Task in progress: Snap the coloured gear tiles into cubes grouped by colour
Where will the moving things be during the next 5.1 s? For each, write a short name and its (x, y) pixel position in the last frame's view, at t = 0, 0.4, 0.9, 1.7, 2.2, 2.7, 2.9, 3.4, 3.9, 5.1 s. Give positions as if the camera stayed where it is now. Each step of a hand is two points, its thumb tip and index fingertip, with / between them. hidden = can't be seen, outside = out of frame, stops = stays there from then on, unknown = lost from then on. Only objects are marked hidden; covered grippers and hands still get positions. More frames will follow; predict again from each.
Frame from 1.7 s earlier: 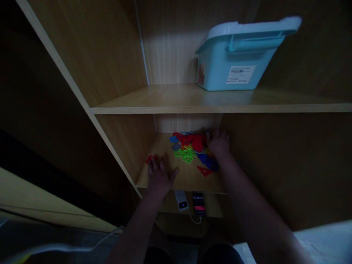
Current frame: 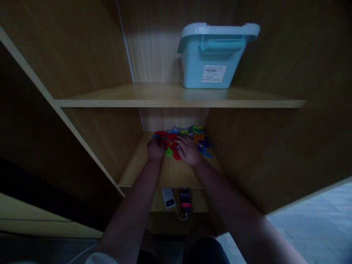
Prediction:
red square gear tile: hidden (176, 147) (176, 147) (176, 147) (182, 147) (180, 147) (180, 147) (173, 149) (162, 146) (169, 154)
left hand: (161, 143)/(162, 138) (168, 145)/(170, 144) (164, 143)/(166, 142) unknown
right hand: (177, 148)/(174, 142) (180, 147)/(179, 141) (187, 145)/(184, 138) (186, 151)/(185, 145) (182, 152)/(182, 150) (186, 150)/(185, 143) (186, 147)/(181, 144) (179, 151)/(177, 149) (178, 155)/(179, 156) (184, 151)/(183, 147)

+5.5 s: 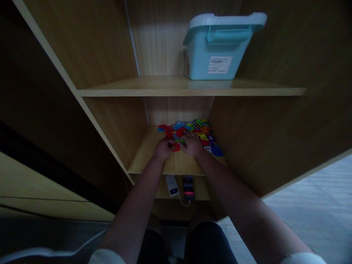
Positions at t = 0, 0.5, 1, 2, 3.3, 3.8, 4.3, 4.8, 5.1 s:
red square gear tile: (180, 133) (180, 136) (181, 136) (177, 139) (176, 144) (174, 148) stops
left hand: (176, 146)/(175, 145) (177, 147)/(176, 146) (175, 145)/(175, 143) (177, 141)/(175, 137) (173, 141)/(172, 138) (172, 154)/(173, 145) (171, 154)/(172, 147) (169, 154)/(172, 146) (168, 153)/(171, 146)
right hand: (179, 143)/(182, 141) (185, 141)/(183, 137) (187, 139)/(186, 138) (184, 142)/(181, 141) (180, 149)/(178, 146) (179, 153)/(177, 148) (178, 154)/(178, 148) (177, 154)/(177, 150) (177, 154)/(177, 151)

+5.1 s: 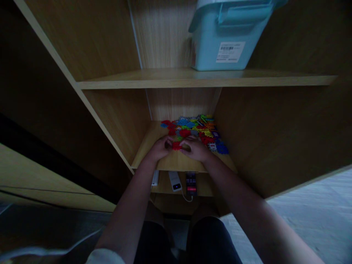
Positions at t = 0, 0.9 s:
right hand: (181, 150)/(180, 147) (183, 143)/(184, 139)

